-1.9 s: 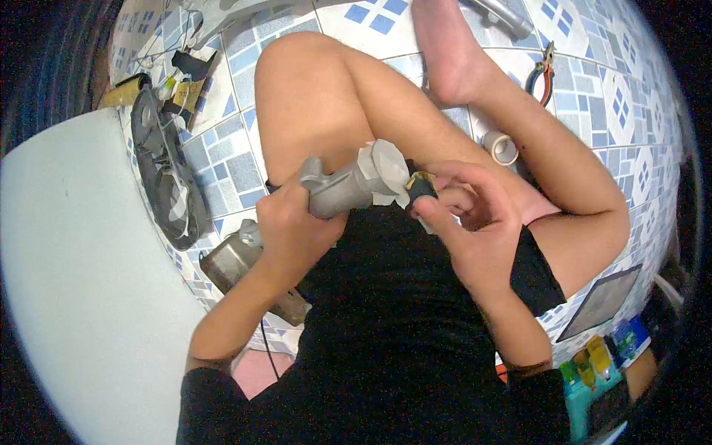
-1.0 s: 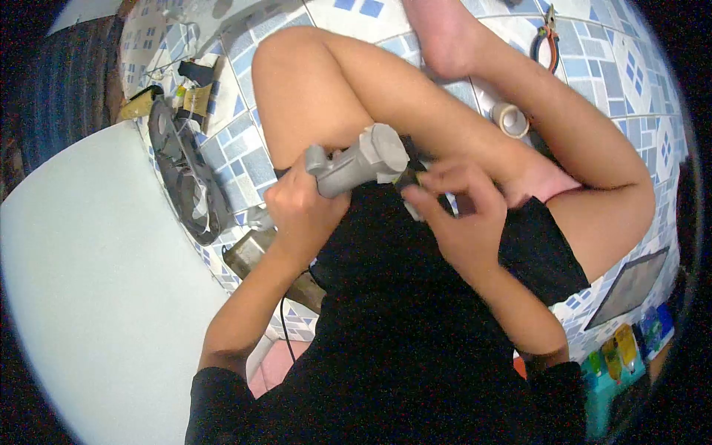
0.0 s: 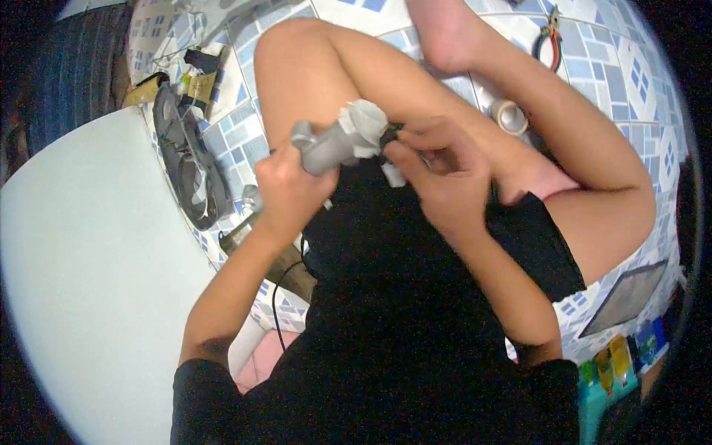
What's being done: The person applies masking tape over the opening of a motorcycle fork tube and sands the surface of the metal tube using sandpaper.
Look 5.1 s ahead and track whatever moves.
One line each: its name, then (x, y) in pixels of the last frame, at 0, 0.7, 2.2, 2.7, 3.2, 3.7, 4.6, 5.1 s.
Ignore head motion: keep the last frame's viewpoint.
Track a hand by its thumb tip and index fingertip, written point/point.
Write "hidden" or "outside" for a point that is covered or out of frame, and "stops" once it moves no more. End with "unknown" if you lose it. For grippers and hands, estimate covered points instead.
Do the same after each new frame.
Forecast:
silver motorcycle fork tube: (316, 154) (318, 160) (306, 146) (308, 147) (304, 142) (297, 152) (318, 133) (310, 108)
small folded sandpaper piece: (392, 137) (412, 129) (392, 128) (378, 138) (405, 117) (360, 161) (386, 96) (376, 66)
masking tape scrap: (357, 135) (353, 143) (330, 130) (328, 129) (321, 126) (310, 138) (334, 118) (322, 92)
left hand: (326, 161)/(306, 129) (330, 159)/(306, 128) (327, 155)/(312, 120) (328, 152)/(316, 133) (336, 153)/(325, 127) (325, 161)/(320, 133) (346, 149)/(342, 117) (330, 146)/(332, 127)
right hand: (390, 160)/(405, 154) (400, 156)/(413, 151) (389, 140)/(408, 141) (382, 135)/(397, 133) (403, 132)/(420, 127) (373, 161)/(383, 146) (403, 114)/(419, 106) (389, 104)/(402, 89)

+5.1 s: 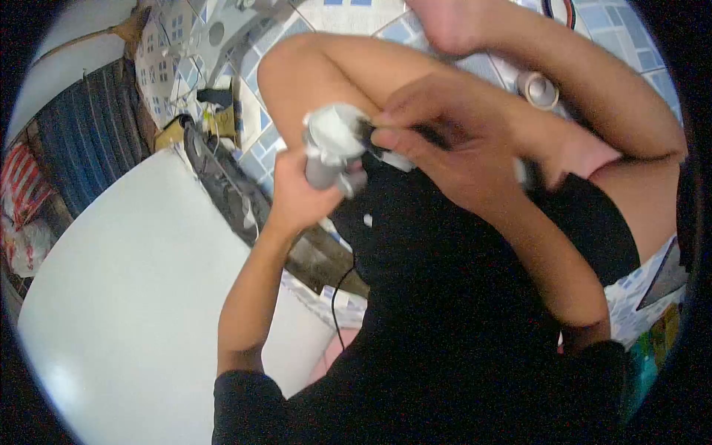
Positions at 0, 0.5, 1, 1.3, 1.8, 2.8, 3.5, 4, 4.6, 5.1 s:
silver motorcycle fork tube: (324, 165) (322, 198) (341, 206) (341, 234) (362, 239) (361, 228) (362, 228) (362, 227) (364, 232) (357, 233)
small folded sandpaper piece: (366, 132) (371, 150) (372, 161) (432, 155) (429, 210) (408, 188) (472, 185) (446, 155) (477, 57) (504, 86)
masking tape scrap: (330, 144) (330, 185) (349, 207) (374, 252) (419, 255) (427, 236) (434, 234) (434, 231) (433, 239) (400, 267)
thin bent metal wire: hidden hidden hidden hidden hidden (262, 213) (257, 217) (261, 218) (257, 220) (247, 228)
left hand: (354, 198)/(351, 177) (343, 203)/(336, 180) (350, 213)/(342, 188) (365, 207)/(349, 219) (370, 205)/(359, 222) (373, 207)/(359, 212) (372, 209)/(359, 211) (368, 206)/(358, 212) (368, 204)/(359, 214) (366, 209)/(359, 219)
right hand: (393, 172)/(400, 157) (369, 173)/(377, 163) (384, 198)/(395, 187) (441, 170)/(447, 155) (435, 221)/(443, 214) (407, 204)/(411, 196) (421, 212)/(428, 200) (428, 186)/(433, 178) (488, 150)/(492, 118) (424, 263)/(409, 254)

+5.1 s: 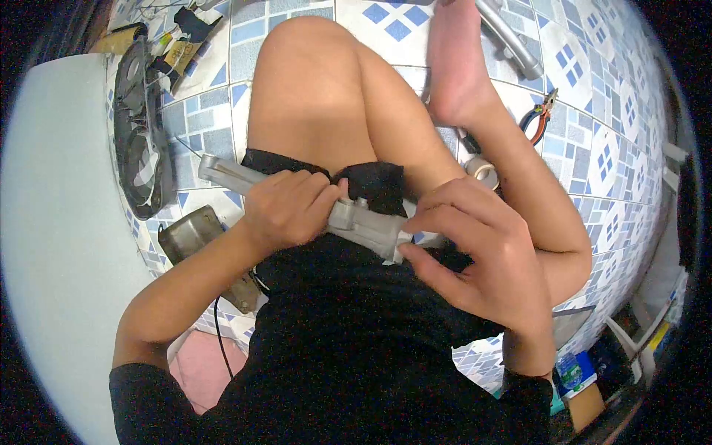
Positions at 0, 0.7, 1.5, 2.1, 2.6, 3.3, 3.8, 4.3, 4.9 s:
silver motorcycle fork tube: (317, 207) (297, 218) (328, 241) (262, 222) (211, 264) (232, 325) (393, 310) (399, 301) (566, 325)
masking tape scrap: (400, 243) (350, 262) (415, 257) (517, 225) (512, 229) hidden hidden hidden hidden
thin bent metal wire: (187, 147) (186, 155) (178, 251) hidden hidden hidden hidden hidden (223, 174)
left hand: (339, 185)/(327, 192) (319, 196)/(307, 194) (337, 194)/(321, 195) (295, 209)/(271, 186) (260, 285)/(257, 238) (264, 335)/(276, 282) (352, 283)/(364, 250) (361, 260)/(364, 235) (365, 231)/(407, 189)
right hand: (425, 243)/(425, 228) (452, 223)/(448, 206) (413, 264)/(423, 256) (519, 230)/(512, 225) (517, 247)/(519, 235) (508, 253)/(527, 220) (435, 316)/(421, 253) (434, 302)/(438, 251) (595, 291)/(592, 270)

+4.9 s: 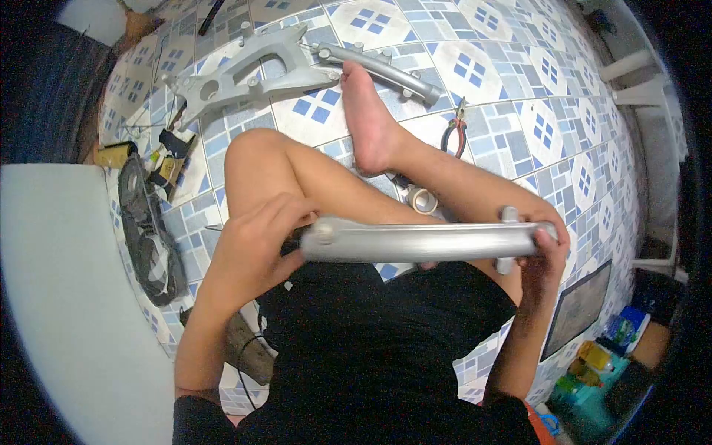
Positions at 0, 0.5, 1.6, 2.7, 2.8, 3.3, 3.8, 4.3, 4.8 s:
silver motorcycle fork tube: (425, 241) (497, 233) (382, 298) stops
masking tape scrap: hidden hidden hidden hidden hidden hidden (392, 172) (365, 192) (342, 197)
thin bent metal wire: (216, 228) (414, 192) outside (402, 436) (420, 429) hidden hidden hidden hidden
left hand: (305, 251)/(313, 214) (335, 212)/(368, 184) (381, 376)/(389, 385) outside outside (291, 307)/(276, 298) (310, 238)/(305, 233) (369, 206)/(361, 174) (349, 206)/(342, 182)
right hand: (539, 230)/(532, 217) (562, 279)/(550, 260) (385, 279)/(388, 255) (397, 276)/(390, 254) (402, 274)/(395, 254) (402, 190)/(406, 190) (403, 187)/(407, 176) (378, 211)/(382, 186) (362, 212)/(367, 186)

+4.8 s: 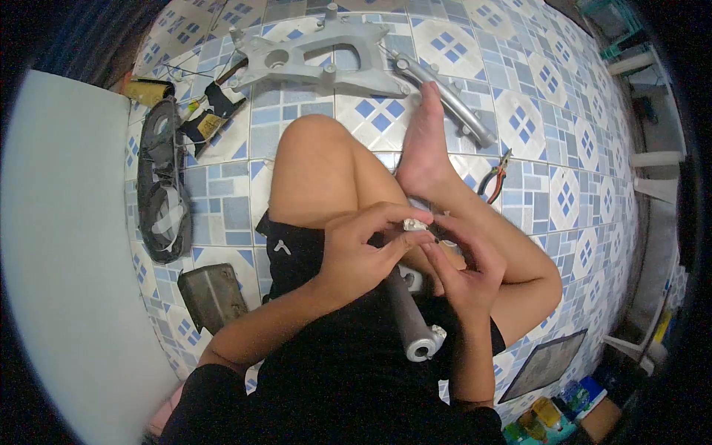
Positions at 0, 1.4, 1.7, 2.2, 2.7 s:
masking tape scrap: (415, 225) hidden hidden (494, 206) (520, 240)
large torn black sandpaper sheet: (212, 115) (220, 104) (342, 142) (459, 198) (489, 206)
left hand: (421, 236)/(422, 212) (199, 124)/(202, 110) (293, 220)/(321, 195) (410, 264)/(423, 237) (464, 245)/(453, 219)
right hand: (427, 242)/(440, 222) (460, 220)/(452, 206) (483, 229)/(445, 190) (479, 238)/(474, 230) (491, 241)/(489, 226)

